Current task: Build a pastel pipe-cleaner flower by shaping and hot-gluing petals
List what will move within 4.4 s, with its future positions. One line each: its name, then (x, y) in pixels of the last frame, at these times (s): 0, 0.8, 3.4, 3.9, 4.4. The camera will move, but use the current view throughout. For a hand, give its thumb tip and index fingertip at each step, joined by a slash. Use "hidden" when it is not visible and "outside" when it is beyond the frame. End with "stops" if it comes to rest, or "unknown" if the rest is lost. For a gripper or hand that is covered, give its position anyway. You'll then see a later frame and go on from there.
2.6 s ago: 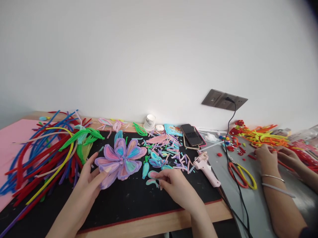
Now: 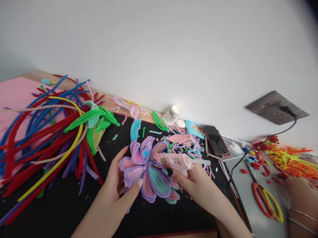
pink hot glue gun: (176, 163) (174, 161) (173, 161) (185, 167) (267, 184)
right hand: (173, 171)/(170, 173) (172, 169)/(174, 183) (173, 169)/(176, 180) (179, 173)/(168, 165) (248, 191)/(242, 183)

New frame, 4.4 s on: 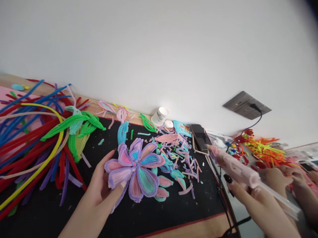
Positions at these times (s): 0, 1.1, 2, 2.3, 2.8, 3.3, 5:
pink hot glue gun: (236, 169) (209, 180) stops
small pink and teal petal: (161, 194) (162, 194) (148, 156) (145, 155) (144, 156) (143, 155) (143, 148)
left hand: (127, 174)/(113, 152) (128, 173)/(116, 152) (129, 174)/(115, 152) (128, 174)/(114, 152) (128, 172)/(115, 152) (128, 173)/(114, 152) (103, 157)/(124, 144)
right hand: (225, 178)/(222, 172) (172, 201)/(162, 192) (153, 154)/(150, 155) (152, 151)/(150, 155) (150, 150)/(148, 156) (147, 153)/(146, 157) (213, 176)/(210, 165)

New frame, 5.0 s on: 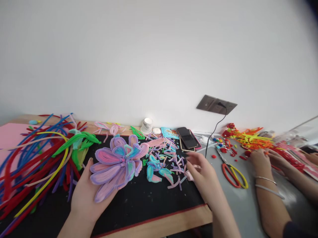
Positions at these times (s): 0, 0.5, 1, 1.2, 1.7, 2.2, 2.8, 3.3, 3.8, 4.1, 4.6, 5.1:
large pastel pipe-cleaner flower: (122, 162) (121, 167) (122, 170) (123, 171) (120, 171) stops
pink hot glue gun: (191, 172) (197, 171) (195, 167) (171, 171) (148, 162) (146, 161) (146, 161) (143, 160) stops
small pink and teal petal: (128, 150) (129, 153) (130, 157) (130, 159) (129, 158) stops
left hand: (96, 158)/(113, 150) (105, 164)/(112, 148) unknown
right hand: (186, 163)/(186, 156) (199, 180)/(200, 174) (189, 177)/(187, 181) (167, 182)/(167, 181) (144, 171)/(151, 179) (144, 171)/(150, 178) (144, 171)/(152, 180) (140, 169)/(148, 181) (141, 172)/(136, 175) (141, 171)/(140, 176) (142, 172)/(149, 179) (141, 169)/(142, 175)

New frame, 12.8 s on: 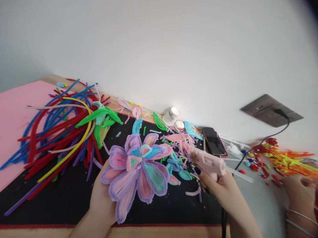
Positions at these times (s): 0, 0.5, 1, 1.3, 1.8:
pink hot glue gun: (209, 163) (185, 167) (182, 165) stops
right hand: (198, 170)/(195, 166) (182, 180)/(185, 186) (178, 175)/(188, 187) (178, 175)/(187, 186) (177, 176)/(184, 185)

